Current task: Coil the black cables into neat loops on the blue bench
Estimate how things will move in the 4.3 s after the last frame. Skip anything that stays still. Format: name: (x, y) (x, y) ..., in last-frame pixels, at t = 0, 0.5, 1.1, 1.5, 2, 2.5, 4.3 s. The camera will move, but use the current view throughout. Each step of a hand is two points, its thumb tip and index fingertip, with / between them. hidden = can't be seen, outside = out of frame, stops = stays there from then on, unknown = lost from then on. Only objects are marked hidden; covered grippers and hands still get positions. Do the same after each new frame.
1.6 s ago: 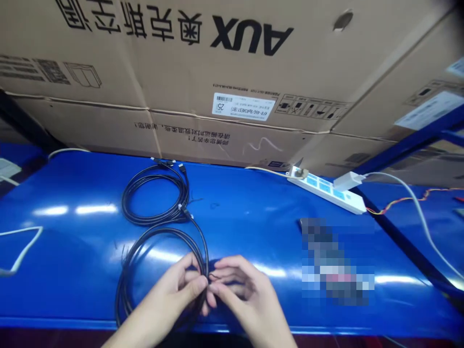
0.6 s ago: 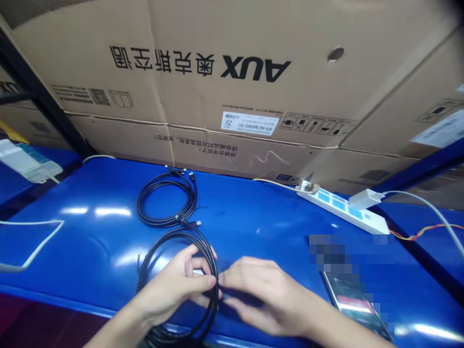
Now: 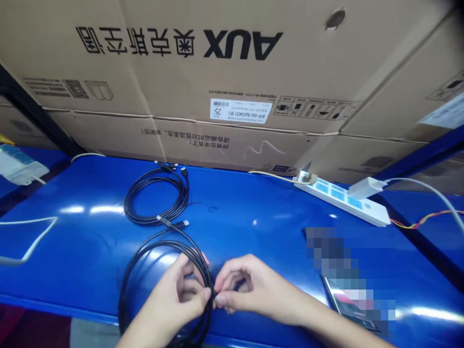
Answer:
black coiled cable: (165, 295) (167, 298) (166, 299) (165, 298) (164, 297) (164, 290) (141, 241)
black twist tie: (215, 293) (215, 283) (214, 290) (214, 291) (211, 291) (213, 299) hidden
left hand: (217, 290)/(205, 274) (220, 292)/(209, 269) (220, 300)/(210, 273) (221, 297)/(210, 274) (218, 298)/(205, 269) (215, 299)/(207, 273) (104, 255)/(100, 261)
right hand: (212, 305)/(213, 299) (219, 284)/(216, 283) (213, 291)/(211, 266) (212, 307)/(213, 266) (213, 303)/(210, 293) (209, 309)/(216, 299) (159, 261)/(176, 254)

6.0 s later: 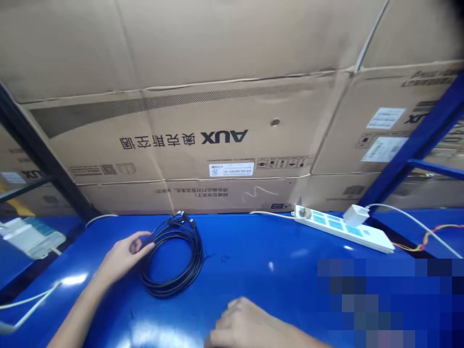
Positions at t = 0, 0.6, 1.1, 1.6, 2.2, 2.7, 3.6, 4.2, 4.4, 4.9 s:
black coiled cable: (171, 256) (146, 256) (208, 337) outside outside outside outside outside stops
black twist tie: hidden hidden hidden hidden (292, 339) outside outside (268, 344) (266, 341) outside
left hand: (152, 240)/(151, 236) (138, 236)/(140, 226) (174, 327)/(177, 306) (176, 334)/(185, 300) (180, 334)/(181, 334) outside outside/(270, 329) outside/(263, 327) outside/(262, 338) outside/(265, 336)

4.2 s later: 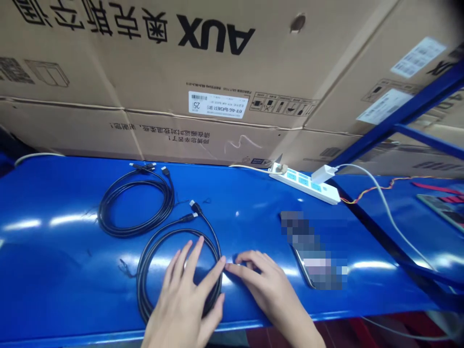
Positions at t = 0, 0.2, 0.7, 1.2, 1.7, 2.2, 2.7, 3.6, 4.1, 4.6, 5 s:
black coiled cable: (180, 275) (180, 276) (179, 276) (179, 275) (178, 275) (178, 275) (178, 277) (179, 278) (157, 285) (167, 279) (173, 275)
black twist tie: (225, 267) (224, 265) (226, 270) (223, 271) (221, 271) (222, 271) (230, 254) (248, 237) (251, 236) (255, 234) (258, 233)
left hand: (209, 286)/(224, 256) (210, 288)/(221, 264) (211, 289)/(224, 263) (211, 290)/(223, 270) (212, 287)/(225, 268) (213, 289)/(219, 266) (216, 287)/(213, 253) (114, 291)/(113, 283) (124, 273)/(104, 245) unknown
right hand: (240, 267)/(225, 266) (237, 266)/(226, 266) (226, 274)/(227, 270) (229, 275)/(223, 269) (228, 280)/(221, 274) (229, 274)/(222, 266) (234, 256)/(229, 253) (250, 240)/(247, 237) (248, 246)/(248, 247) (240, 255)/(235, 255) (226, 285)/(224, 266)

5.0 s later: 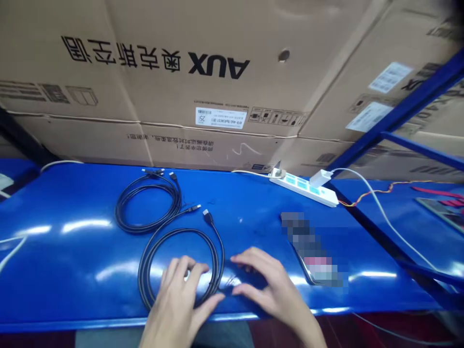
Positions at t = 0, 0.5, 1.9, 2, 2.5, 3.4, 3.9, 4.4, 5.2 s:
black twist tie: (231, 281) (229, 278) (225, 275) (224, 273) (215, 273) (222, 275) (222, 276) (219, 273) (226, 269)
left hand: (214, 292)/(212, 272) (214, 289)/(221, 280) (209, 286)/(215, 282) (210, 286)/(215, 285) (212, 281)/(214, 286) (212, 281)/(217, 279) (214, 279)/(217, 280) (215, 278)/(216, 267) (209, 278)/(211, 275)
right hand: (232, 277)/(229, 261) (232, 285)/(227, 263) (235, 276)/(228, 261) (235, 277)/(227, 267) (223, 282)/(209, 279) (236, 288)/(224, 276) (235, 280)/(221, 279) (229, 263)/(218, 250) (276, 258)/(267, 258)

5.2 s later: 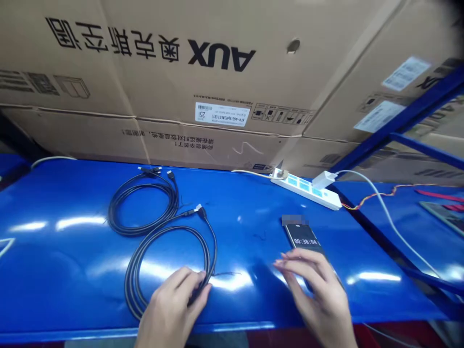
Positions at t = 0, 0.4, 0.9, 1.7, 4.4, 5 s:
black coiled cable: (170, 272) (171, 272) (172, 273) (173, 272) (174, 291) (174, 290)
black twist tie: (223, 275) (221, 278) (218, 278) (262, 218) (241, 211) (241, 211)
left hand: (206, 285)/(208, 281) (203, 284)/(212, 278) (206, 286)/(213, 285) (197, 293)/(204, 286) (47, 284)/(62, 279) unknown
right hand: (277, 265)/(267, 265) (233, 277)/(225, 282) (225, 267)/(220, 279) (267, 223)/(267, 216) (285, 262)/(281, 244) (269, 263)/(265, 249)

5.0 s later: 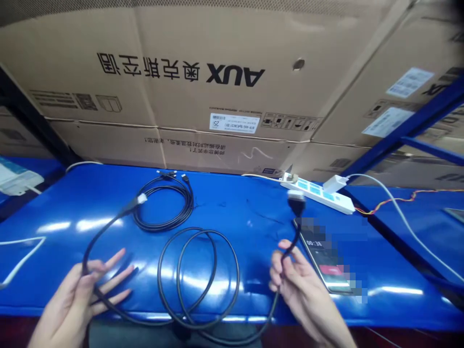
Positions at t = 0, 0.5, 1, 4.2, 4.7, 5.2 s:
black coiled cable: (196, 280) (202, 277) (198, 269) (187, 272) stops
black twist tie: (256, 211) (256, 211) (256, 211) (253, 210) (256, 247) (210, 277)
right hand: (285, 257)/(280, 247) (248, 250)/(239, 241) outside/(205, 302) (257, 210)/(255, 212) (263, 239)/(254, 222) (221, 260)/(221, 273)

